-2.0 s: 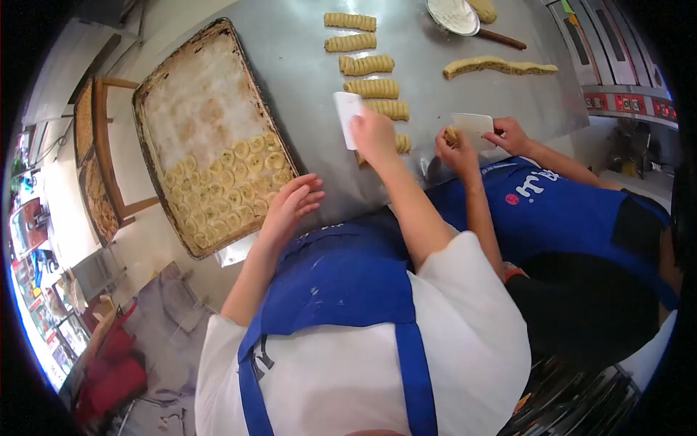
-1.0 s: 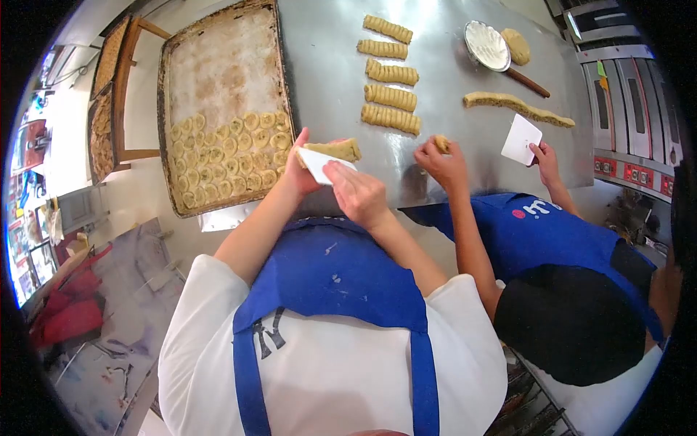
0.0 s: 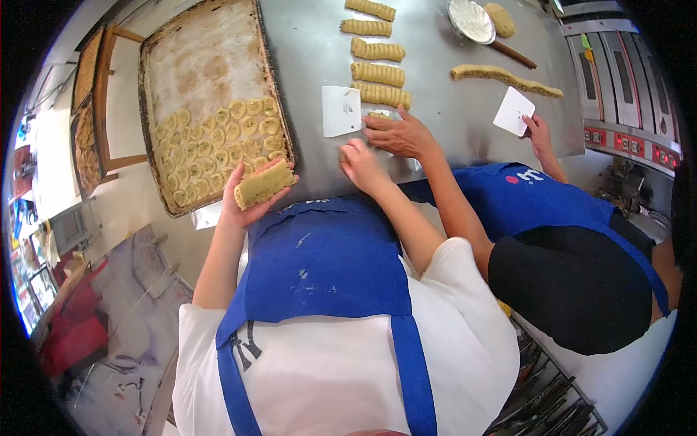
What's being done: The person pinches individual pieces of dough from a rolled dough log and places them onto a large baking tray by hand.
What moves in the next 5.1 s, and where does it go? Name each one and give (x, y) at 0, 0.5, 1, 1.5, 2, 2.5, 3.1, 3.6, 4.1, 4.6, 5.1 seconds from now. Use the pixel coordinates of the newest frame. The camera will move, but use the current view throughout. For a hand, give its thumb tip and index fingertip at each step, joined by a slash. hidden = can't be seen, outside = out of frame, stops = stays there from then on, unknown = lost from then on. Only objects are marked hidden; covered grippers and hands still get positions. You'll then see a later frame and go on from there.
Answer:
sliced rolled dough log: (265, 184) (287, 181) (280, 188) (252, 190) (186, 198) (157, 175) (165, 171) (172, 161) (181, 162) (176, 162) (181, 166)
small spiral dough slice: (343, 156) (419, 146) (403, 161) (382, 131) (191, 111) (189, 113) (192, 113) stops
left hand: (241, 160)/(281, 158) (265, 154)/(304, 157) (257, 160)/(294, 159) (230, 169)/(264, 163) (173, 188)/(192, 175) (145, 164)/(164, 152) (153, 164)/(171, 153) (163, 153)/(184, 143) (167, 154)/(187, 146) (160, 157)/(182, 143) (169, 162)/(187, 149)
right hand: (344, 163)/(342, 149) (410, 146)/(420, 141) (401, 166)/(401, 149) (378, 139)/(382, 125) (190, 119)/(189, 107) (185, 117)/(186, 102) (186, 91)/(191, 69) (180, 146)/(181, 137) (198, 111)/(202, 100) (193, 98)/(194, 79) (196, 90)/(199, 71)

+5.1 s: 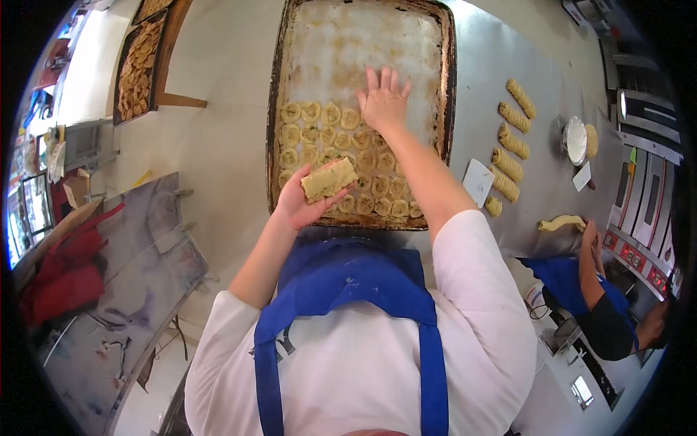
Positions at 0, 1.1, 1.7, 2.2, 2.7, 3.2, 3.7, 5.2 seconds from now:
sliced rolled dough log: (329, 180) (332, 180) (338, 178) (345, 172) (361, 170) (343, 167) (353, 171) (331, 162)
left hand: (309, 164)/(339, 161) (314, 160)/(340, 164) (311, 158)/(344, 159) (325, 151)/(357, 158) (368, 176)/(366, 161) (348, 170)/(348, 158) (344, 160)/(357, 156) (339, 161)/(341, 152)
right hand: (359, 92)/(369, 72) (382, 128)/(385, 110) (381, 95)/(392, 76) (373, 168)/(363, 148) (378, 179)/(379, 163) (407, 130)/(405, 120) (401, 97)/(412, 77) (368, 143)/(368, 130)

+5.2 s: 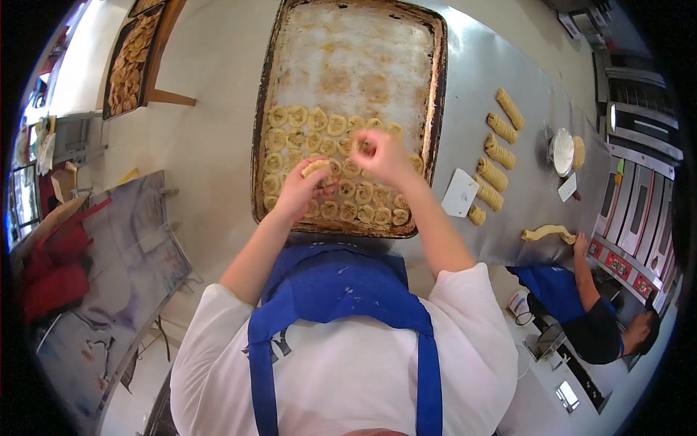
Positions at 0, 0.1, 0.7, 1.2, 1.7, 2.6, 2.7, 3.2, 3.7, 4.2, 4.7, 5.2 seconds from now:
sliced rolled dough log: (316, 168) (311, 167) (311, 180) (298, 191) (290, 194) (297, 241) (296, 243) (243, 154) outside outside (182, 142) (351, 265)
large metal baking tray: (350, 116) (350, 116) (350, 116) (350, 116) (350, 116) (350, 116) (350, 116) (350, 117) (351, 115) (354, 119) (307, 125) (353, 148)
left hand: (324, 168)/(327, 159) (315, 164)/(319, 156) (298, 167)/(316, 160) (283, 179)/(304, 172) (278, 181)/(297, 175) (283, 231)/(300, 220) (282, 233)/(300, 222) (240, 153)/(251, 136) outside (321, 5)/(333, 3) (191, 148)/(196, 137) (359, 269)/(360, 256)
right hand: (353, 151)/(355, 137) (363, 116)/(366, 102) (347, 79)/(361, 57) (353, 67)/(370, 48) (364, 100)/(371, 95) (421, 137)/(413, 131) (421, 137)/(413, 131) (381, 226)/(384, 224) (329, 225)/(334, 226) (351, 196)/(343, 205) (391, 128)/(402, 135) (371, 43)/(385, 47)

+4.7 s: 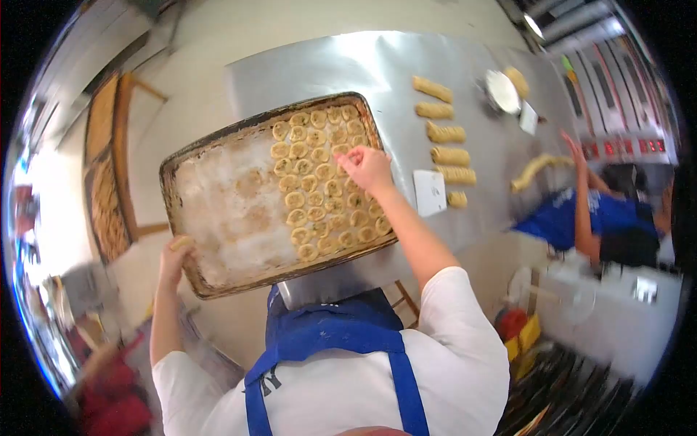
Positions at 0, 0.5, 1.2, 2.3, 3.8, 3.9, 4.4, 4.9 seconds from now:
sliced rolled dough log: (181, 243) (368, 287) (323, 258) (257, 250) (250, 259) (251, 260) (257, 263) (258, 261)
large metal baking tray: (279, 194) (324, 193) (333, 187) stops
left hand: (190, 245)/(190, 235) (376, 286)/(373, 276) (318, 252)/(325, 244) (261, 251)/(266, 243) (238, 255)/(252, 245) (237, 254)/(252, 243) (247, 258)/(260, 249) (257, 267)/(261, 250)
right hand: (336, 155)/(351, 158) (290, 101)/(304, 99) (335, 272)/(326, 243) (274, 252)/(267, 237) (262, 172)/(260, 156) (262, 176)/(257, 162) (262, 174)/(268, 155) (262, 274)/(262, 247)

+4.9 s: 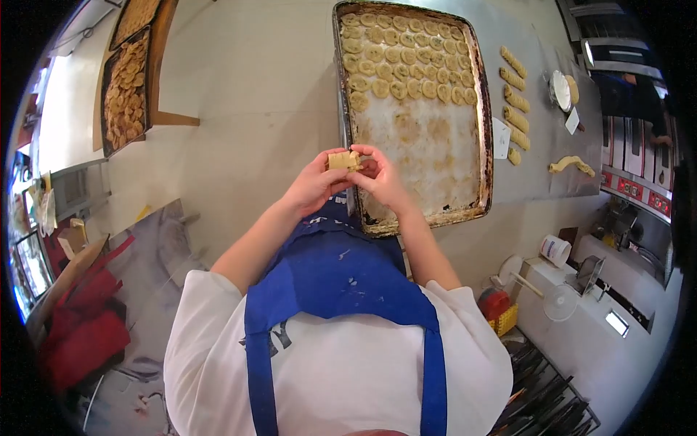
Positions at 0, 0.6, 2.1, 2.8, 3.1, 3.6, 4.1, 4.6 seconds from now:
sliced rolled dough log: (344, 161) (327, 173) (337, 162) (326, 186) (316, 187) (314, 189) (325, 185) (353, 184)
left hand: (345, 168)/(347, 151) (330, 182)/(332, 167) (330, 165)/(336, 156) (328, 181)/(330, 178) (318, 181)/(321, 179) (311, 181)/(316, 177) (320, 182)/(326, 174) (349, 183)/(353, 179)
right hand: (349, 177)/(352, 148) (365, 134)/(370, 120) (337, 179)/(337, 147) (366, 148)/(368, 134) (365, 144)/(364, 130) (361, 117)/(361, 97) (367, 115)/(380, 99) (355, 192)/(356, 173)

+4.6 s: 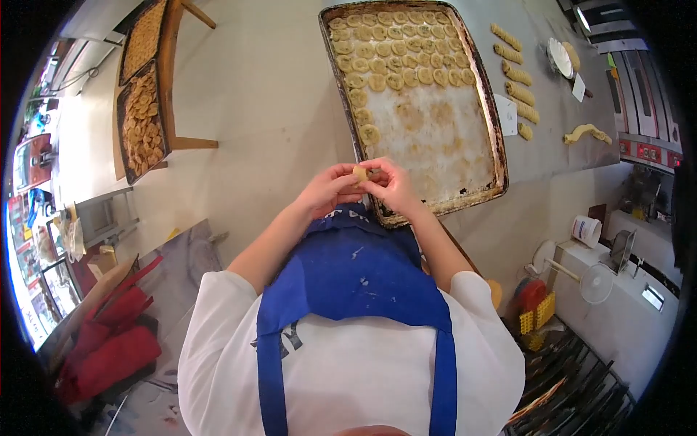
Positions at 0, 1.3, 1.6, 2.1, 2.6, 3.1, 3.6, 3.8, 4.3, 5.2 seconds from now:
sliced rolled dough log: (360, 174) (332, 190) (341, 185) (362, 178) (383, 170) stops
left hand: (356, 173)/(361, 171) (327, 191)/(334, 184) (333, 177)/(344, 174) (343, 179)/(352, 177) (332, 192)/(337, 180) (300, 187)/(302, 174) (295, 193)/(297, 178) (292, 195)/(295, 181) (307, 165)/(307, 156) (506, 173)/(497, 161)
right hand: (363, 182)/(362, 163) (365, 129)/(381, 106) (359, 124)/(377, 98) (340, 195)/(339, 174) (376, 176)/(381, 165) (378, 177)/(378, 168) (366, 150)/(375, 128) (372, 143)/(391, 121) (437, 122)/(456, 108) (525, 139)/(528, 129)

